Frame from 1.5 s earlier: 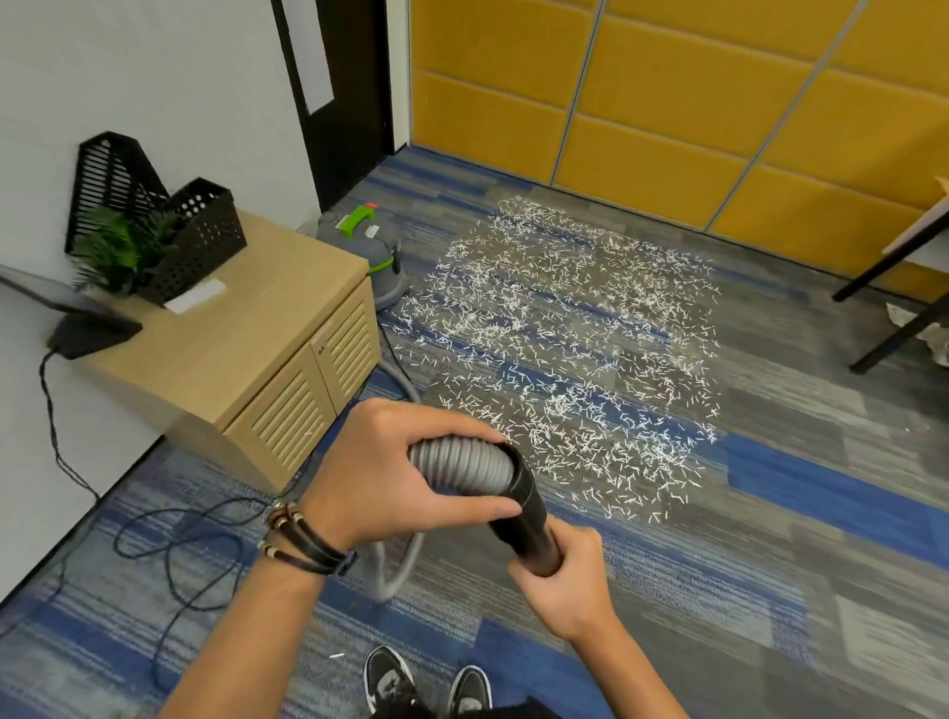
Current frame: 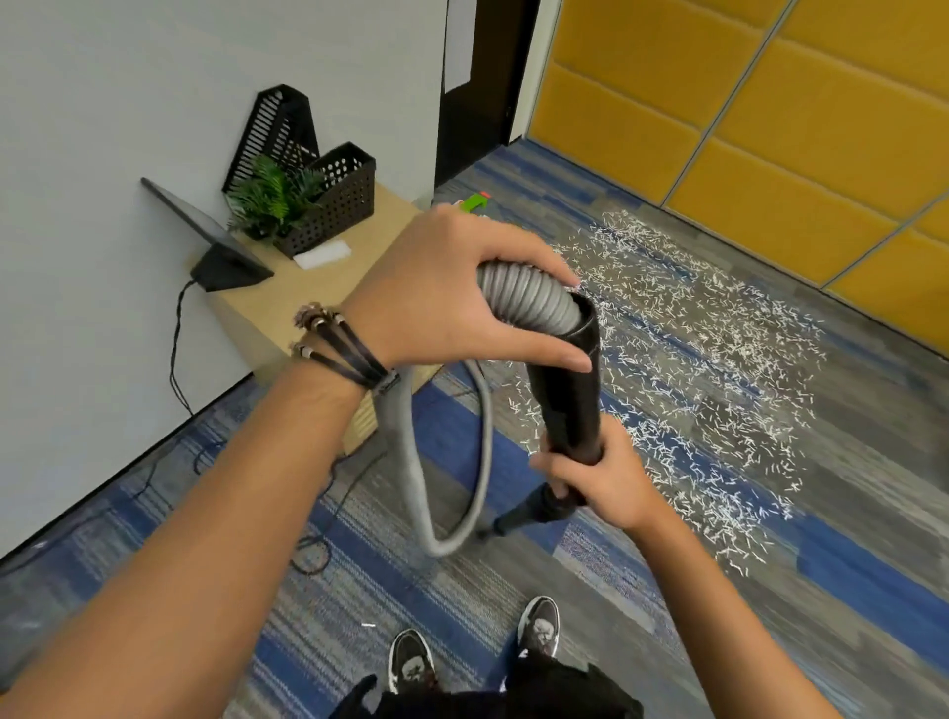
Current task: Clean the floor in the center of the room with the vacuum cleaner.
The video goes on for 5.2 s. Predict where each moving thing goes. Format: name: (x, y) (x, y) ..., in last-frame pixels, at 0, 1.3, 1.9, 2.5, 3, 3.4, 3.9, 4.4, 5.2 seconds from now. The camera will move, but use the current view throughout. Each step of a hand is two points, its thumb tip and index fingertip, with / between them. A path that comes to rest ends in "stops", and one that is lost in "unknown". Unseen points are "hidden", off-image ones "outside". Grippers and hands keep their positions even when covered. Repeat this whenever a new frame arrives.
black vacuum wand with gray hose: (568, 400) (639, 402) (623, 410) (621, 373) (651, 367) (634, 405) (610, 417) (676, 425) (844, 553)
left hand: (586, 348)/(572, 282) (702, 332)/(667, 268) (660, 393)/(640, 336) (682, 347)/(651, 304) (706, 329)/(672, 291) (675, 374)/(646, 332) (649, 386)/(618, 341) (739, 398)/(697, 347) outside/(896, 489)
right hand: (531, 460)/(553, 468) (570, 456)/(597, 479) (585, 447)/(604, 454) (584, 405)/(604, 410) (616, 407)/(630, 410) (604, 450)/(621, 452) (582, 450)/(602, 458) (640, 467)/(652, 466) (769, 567)/(795, 569)

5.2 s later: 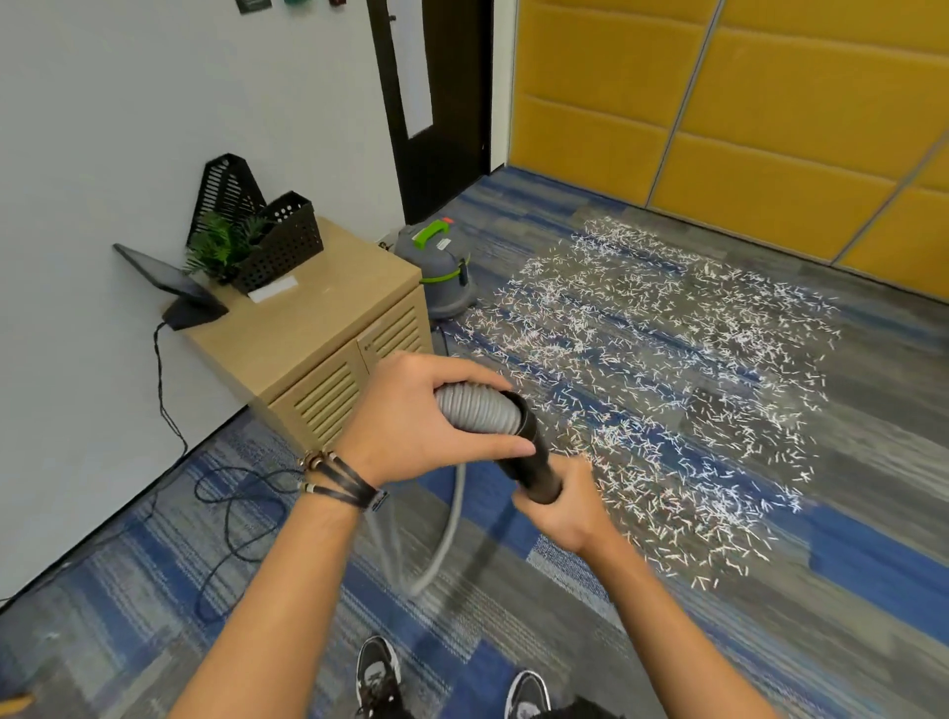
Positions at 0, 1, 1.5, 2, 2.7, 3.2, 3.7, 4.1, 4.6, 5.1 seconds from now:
black vacuum wand with gray hose: (528, 464) (591, 530) (575, 549) (572, 569) (577, 583) (564, 602) (547, 595) (568, 626) (608, 600) (628, 630)
left hand: (529, 444)/(513, 388) (597, 533)/(584, 453) (568, 553)/(557, 474) (567, 573)/(556, 487) (564, 591)/(562, 511) (540, 617)/(543, 527) (521, 610)/(520, 526) (544, 628)/(542, 543) (592, 595)/(584, 511) (623, 626)/(610, 551)
right hand: (522, 498)/(535, 496) (560, 553)/(579, 561) (555, 565)/(565, 571) (551, 581)/(567, 595) (561, 601)/(571, 612) (555, 625)/(562, 631) (545, 610)/(549, 616) (561, 649)/(567, 650) (593, 623)/(602, 625) (617, 651)/(620, 651)

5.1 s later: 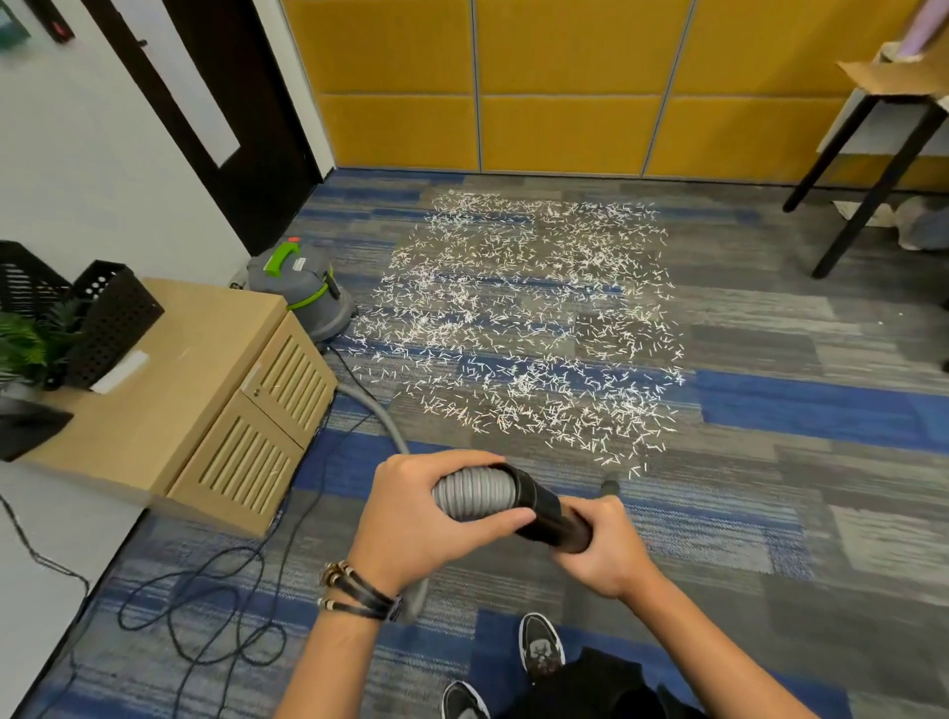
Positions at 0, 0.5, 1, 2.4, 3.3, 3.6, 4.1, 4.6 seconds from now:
black vacuum wand with gray hose: (549, 517) (571, 507) (589, 480) (579, 430) (588, 350) (608, 303) (690, 235) (681, 273)
left hand: (527, 509)/(506, 460) (557, 497)/(530, 453) (578, 473)/(550, 427) (554, 411)/(531, 378) (572, 329)/(556, 306) (600, 262)/(578, 246) (687, 194)/(659, 175) (691, 227)/(663, 210)
right hand: (555, 542)/(558, 540) (577, 535)/(579, 531) (589, 510)/(594, 506) (586, 467)/(593, 461) (597, 385)/(606, 385) (615, 353)/(625, 348) (692, 291)/(709, 285) (673, 331)/(698, 316)

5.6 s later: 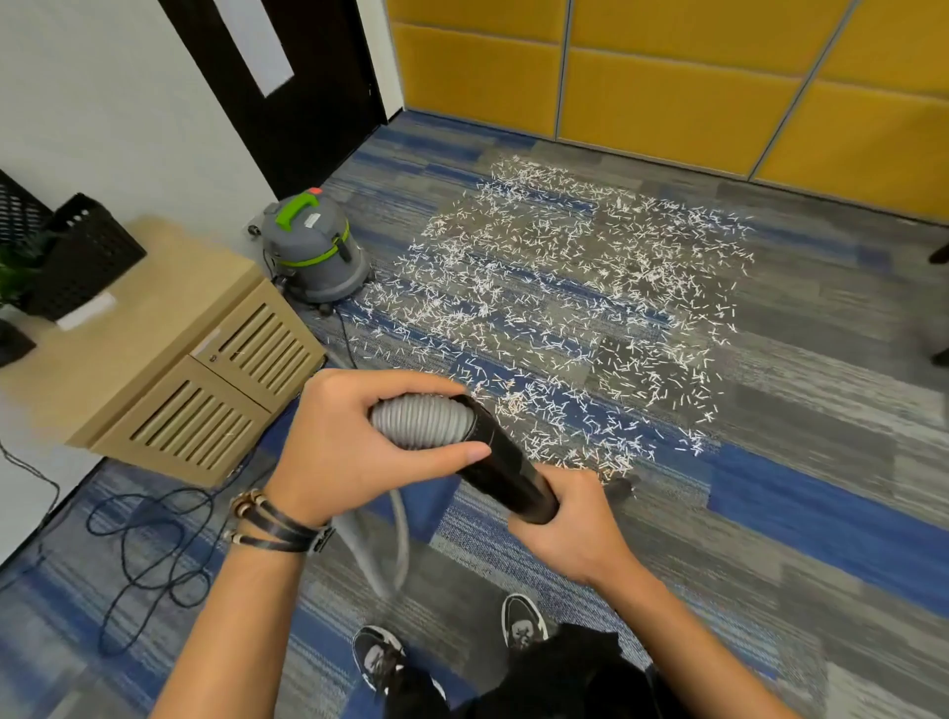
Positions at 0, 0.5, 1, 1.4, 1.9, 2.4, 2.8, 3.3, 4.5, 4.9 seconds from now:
black vacuum wand with gray hose: (504, 468) (424, 464) (347, 459) (345, 468) (442, 486) (414, 507) (275, 525) (106, 504) (66, 476) (86, 415)
left hand: (478, 442)/(459, 386) (379, 426)/(363, 372) (283, 421)/(276, 367) (272, 434)/(270, 373) (381, 469)/(372, 402) (352, 494)/(345, 428) (184, 517)/(181, 448) outside outside outside
right hand: (517, 518)/(536, 518) (445, 517)/(466, 506) (381, 514)/(402, 503) (388, 524)/(403, 514) (482, 543)/(489, 539) (449, 555)/(470, 547) (330, 565)/(344, 561) (186, 533)/(177, 531) (145, 497)/(129, 494) (153, 444)/(148, 436)

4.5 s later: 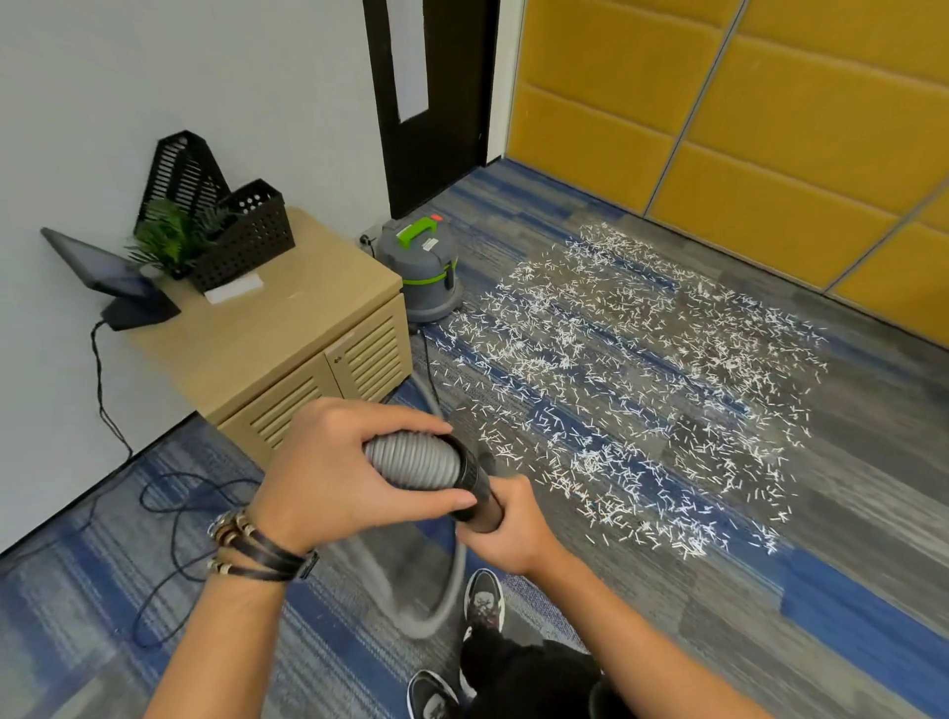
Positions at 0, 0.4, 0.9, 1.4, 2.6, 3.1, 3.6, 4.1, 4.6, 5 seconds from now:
black vacuum wand with gray hose: (474, 491) (475, 430) (477, 374) (475, 330) (427, 209) (482, 192) (496, 193) (483, 181) (474, 178) (481, 192)
left hand: (470, 496)/(454, 428) (471, 423)/(453, 370) (471, 351)/(454, 304) (471, 299)/(453, 259) (421, 173)/(414, 155) (491, 150)/(479, 135) (513, 158)/(500, 145) (502, 130)/(487, 118) (488, 124)/(477, 106) (501, 156)/(485, 146)
right hand: (465, 516)/(478, 513) (464, 461)/(478, 456) (464, 414)/(476, 404) (461, 373)/(472, 362) (416, 253)/(415, 229) (461, 240)/(471, 222) (468, 227)/(483, 232) (455, 225)/(470, 222) stops

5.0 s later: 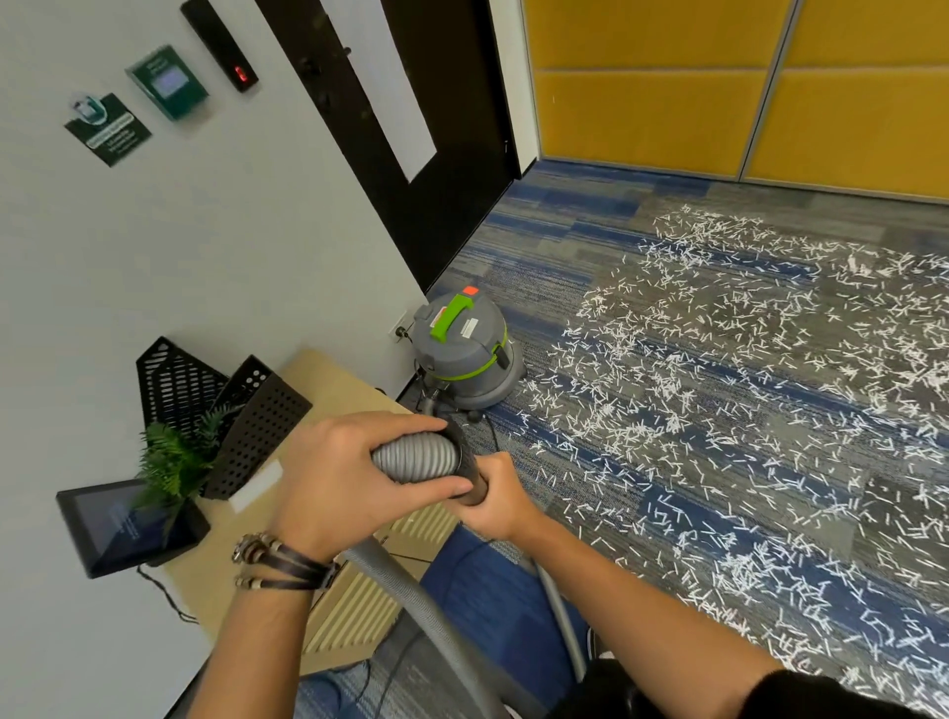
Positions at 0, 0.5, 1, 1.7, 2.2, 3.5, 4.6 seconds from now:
black vacuum wand with gray hose: (466, 468) (485, 465) (486, 461) (491, 498) (504, 473) (543, 407) (529, 437)
left hand: (467, 483)/(444, 426) (472, 475)/(446, 414) (479, 468)/(456, 411) (476, 514)/(458, 440) (495, 493)/(474, 423) (539, 420)/(528, 350) (525, 456)/(510, 390)
right hand: (440, 482)/(464, 487) (474, 487)/(489, 486) (472, 482)/(489, 482) (480, 514)/(493, 517) (490, 488)/(498, 488) (524, 449)/(541, 447) (505, 467)/(524, 467)

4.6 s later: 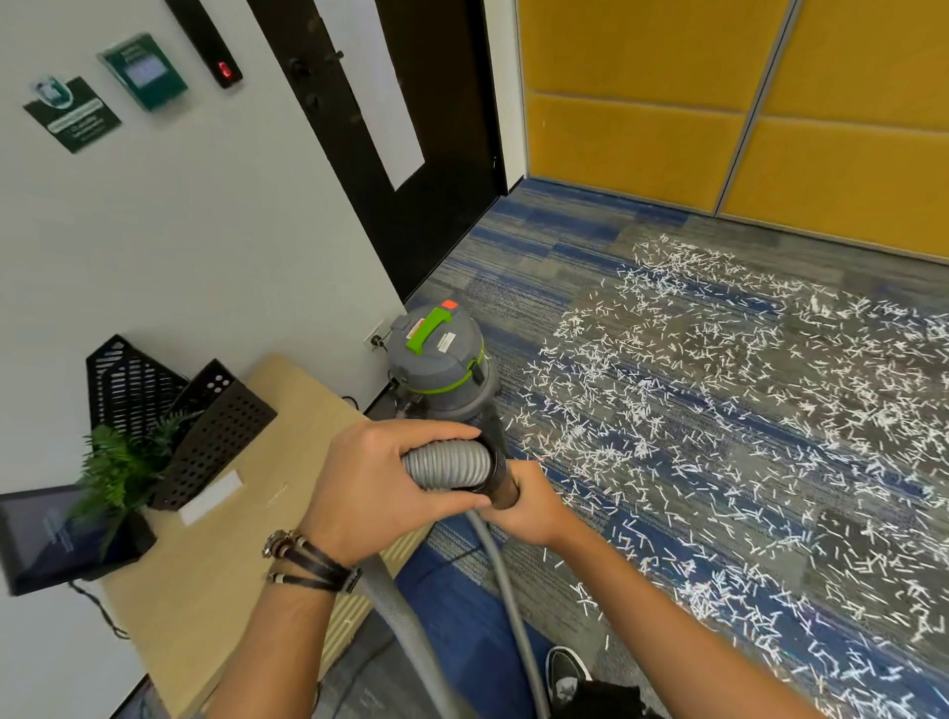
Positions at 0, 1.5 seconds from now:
black vacuum wand with gray hose: (497, 476) outside
left hand: (490, 504)/(479, 432) outside
right hand: (471, 502)/(490, 502) outside

